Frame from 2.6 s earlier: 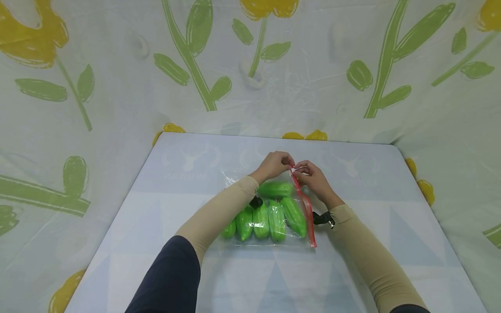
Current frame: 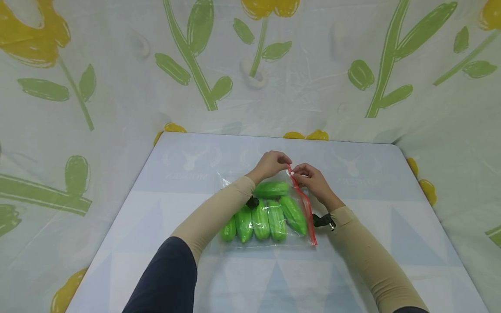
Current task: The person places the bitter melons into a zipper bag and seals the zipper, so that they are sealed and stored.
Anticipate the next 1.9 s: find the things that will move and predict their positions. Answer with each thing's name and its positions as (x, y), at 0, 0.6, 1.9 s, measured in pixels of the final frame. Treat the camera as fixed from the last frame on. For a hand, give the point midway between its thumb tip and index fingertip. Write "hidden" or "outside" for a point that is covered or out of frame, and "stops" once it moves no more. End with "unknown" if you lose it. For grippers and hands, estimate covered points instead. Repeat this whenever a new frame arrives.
right hand: (292, 174) (293, 179) (296, 196)

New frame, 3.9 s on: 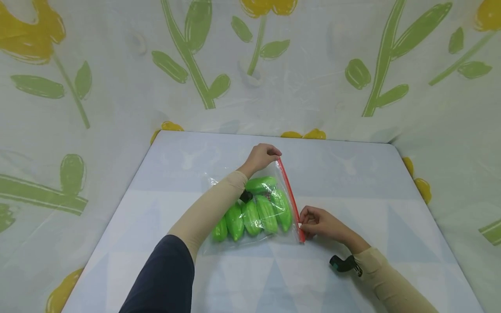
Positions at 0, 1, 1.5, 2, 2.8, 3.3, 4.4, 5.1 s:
clear zipper bag of green bitter melons: (254, 204) (253, 204) (253, 204) (253, 203) (257, 200) (261, 198) (272, 189) (278, 187)
left hand: (279, 156) (278, 156) (278, 156) (278, 157) (267, 158) (262, 160) (256, 166) (250, 173)
right hand: (300, 227) (293, 202) (287, 195) (288, 195) (293, 193) (297, 191) (308, 186) (313, 184)

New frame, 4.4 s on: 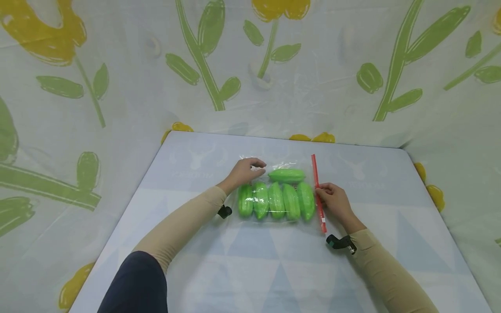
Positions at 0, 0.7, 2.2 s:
clear zipper bag of green bitter melons: (279, 192) (285, 190) (291, 182)
left hand: (264, 168) (258, 175) (258, 178)
right hand: (316, 190) (321, 188) (327, 182)

